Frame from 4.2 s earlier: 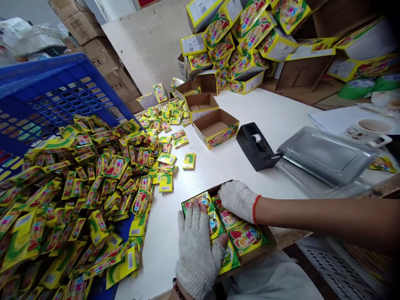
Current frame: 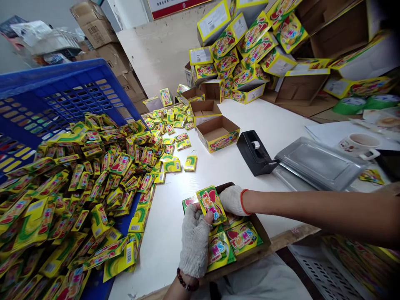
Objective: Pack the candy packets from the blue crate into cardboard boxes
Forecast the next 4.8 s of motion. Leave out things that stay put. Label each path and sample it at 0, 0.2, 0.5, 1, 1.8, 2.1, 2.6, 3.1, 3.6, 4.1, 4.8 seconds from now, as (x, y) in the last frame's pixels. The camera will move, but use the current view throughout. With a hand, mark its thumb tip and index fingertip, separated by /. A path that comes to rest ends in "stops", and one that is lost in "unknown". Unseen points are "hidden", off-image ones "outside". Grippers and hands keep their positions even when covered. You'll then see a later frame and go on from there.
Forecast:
yellow-green candy packet: (211, 204) (208, 204) (208, 188) (225, 195) (221, 207) (220, 208) (219, 206) (229, 176) (247, 178) (247, 181) (232, 183)
left hand: (210, 210)/(206, 204) (206, 208)/(204, 202) (210, 196)/(208, 189) (252, 225)/(243, 214) (257, 236)/(246, 229) (255, 234)/(248, 229) (255, 233)/(245, 229) (236, 207)/(234, 204) (232, 202)/(229, 200) (243, 217)/(236, 205) (239, 227)/(236, 218)

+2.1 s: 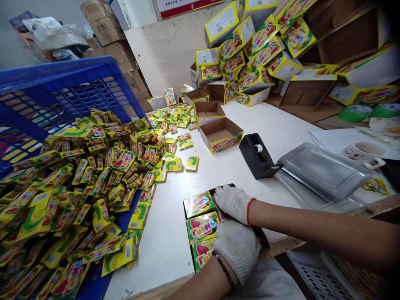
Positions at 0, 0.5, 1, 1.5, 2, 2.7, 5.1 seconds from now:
yellow-green candy packet: (221, 210) (220, 208) (232, 178) (250, 181) (250, 184) (234, 185) hidden
left hand: (255, 238)/(249, 232) (256, 237)/(246, 232) (237, 210)/(235, 206) (233, 204)/(229, 202) (244, 220)/(237, 208) (239, 230)/(237, 220) (129, 237)/(134, 225)
right hand: (223, 200)/(221, 200) (220, 199)/(219, 197) (242, 177)/(237, 173) (262, 181)/(257, 179) (262, 185)/(255, 180) (246, 183)/(240, 180) (214, 214)/(199, 212)

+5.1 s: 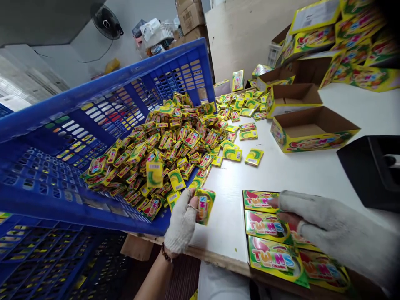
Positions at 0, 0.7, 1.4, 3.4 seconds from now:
yellow-green candy packet: (204, 206) (333, 255) (329, 269) (329, 269)
yellow-green candy packet: hidden (219, 210) (226, 197) (317, 232)
yellow-green candy packet: hidden (201, 202) (201, 202) (218, 228)
yellow-green candy packet: (175, 201) (175, 201) (175, 201) (187, 219)
left hand: (196, 199)/(198, 192) (282, 233)/(275, 208) (223, 211)/(212, 193) (211, 237)/(209, 219)
right hand: (292, 218)/(269, 207) (350, 251)/(314, 238) (316, 267)/(296, 244) (314, 214)/(299, 210)

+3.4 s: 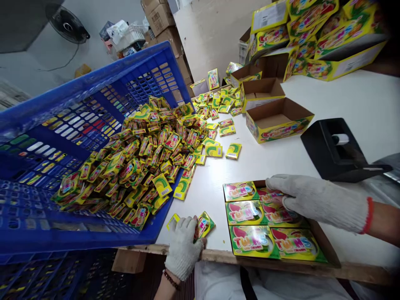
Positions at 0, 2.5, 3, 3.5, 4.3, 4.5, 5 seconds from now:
yellow-green candy packet: (174, 223) (245, 236) (294, 234) hidden hidden hidden hidden
yellow-green candy packet: (182, 188) (182, 188) (184, 188) (207, 188) (271, 194) (268, 194) hidden
yellow-green candy packet: (162, 185) (162, 185) (162, 185) (162, 185) (187, 193) (183, 192) (240, 179)
left hand: (199, 236)/(196, 219) (237, 262)/(222, 198) (186, 195)/(182, 193) (198, 194)/(210, 193) (182, 195)/(188, 184) (174, 196)/(180, 184) (233, 193)/(226, 172)

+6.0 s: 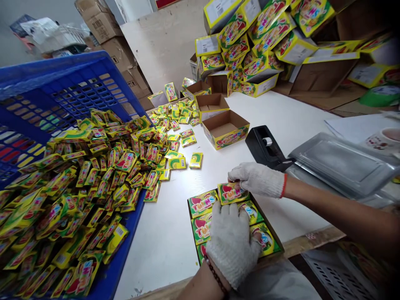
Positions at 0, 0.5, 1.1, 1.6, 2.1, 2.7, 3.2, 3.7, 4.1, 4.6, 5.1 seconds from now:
yellow-green candy packet: (152, 193) (152, 193) (156, 201) (182, 197) (254, 233) (247, 245) (257, 244) stops
yellow-green candy packet: (151, 180) (151, 180) (151, 180) (151, 180) (151, 180) (159, 187) (241, 207) (239, 210) stops
yellow-green candy packet: (164, 174) (164, 174) (164, 174) (164, 174) (164, 174) (164, 174) (164, 174) (172, 175) (190, 179) (232, 194) (231, 178)
left hand: (262, 237)/(249, 216) (245, 239)/(243, 227) (160, 207)/(154, 201) (183, 215)/(172, 199) (233, 240)/(229, 218) (166, 190)/(156, 184) (238, 226)/(241, 206) (176, 180)/(173, 173) (181, 175)/(191, 177) (217, 186)/(218, 182) (240, 215)/(241, 208)
right hand: (237, 185)/(233, 186) (236, 192)/(232, 193) (238, 208)/(229, 205) (242, 203)/(233, 200) unknown

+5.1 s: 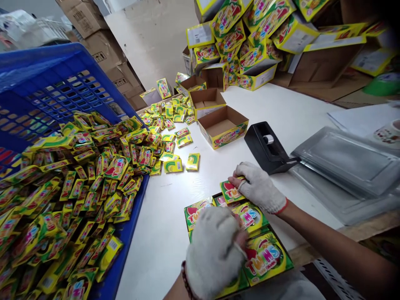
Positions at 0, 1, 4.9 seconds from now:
cardboard display box of candy: (236, 243) (236, 246) (226, 211)
yellow-green candy packet: (232, 190) (223, 208) hidden
clear plastic lid: (345, 162) (345, 162) (381, 157)
left hand: (243, 230)/(244, 221) (213, 213)/(212, 195) unknown
right hand: (230, 180)/(234, 183) (226, 199)/(222, 178) (333, 170)/(327, 167)

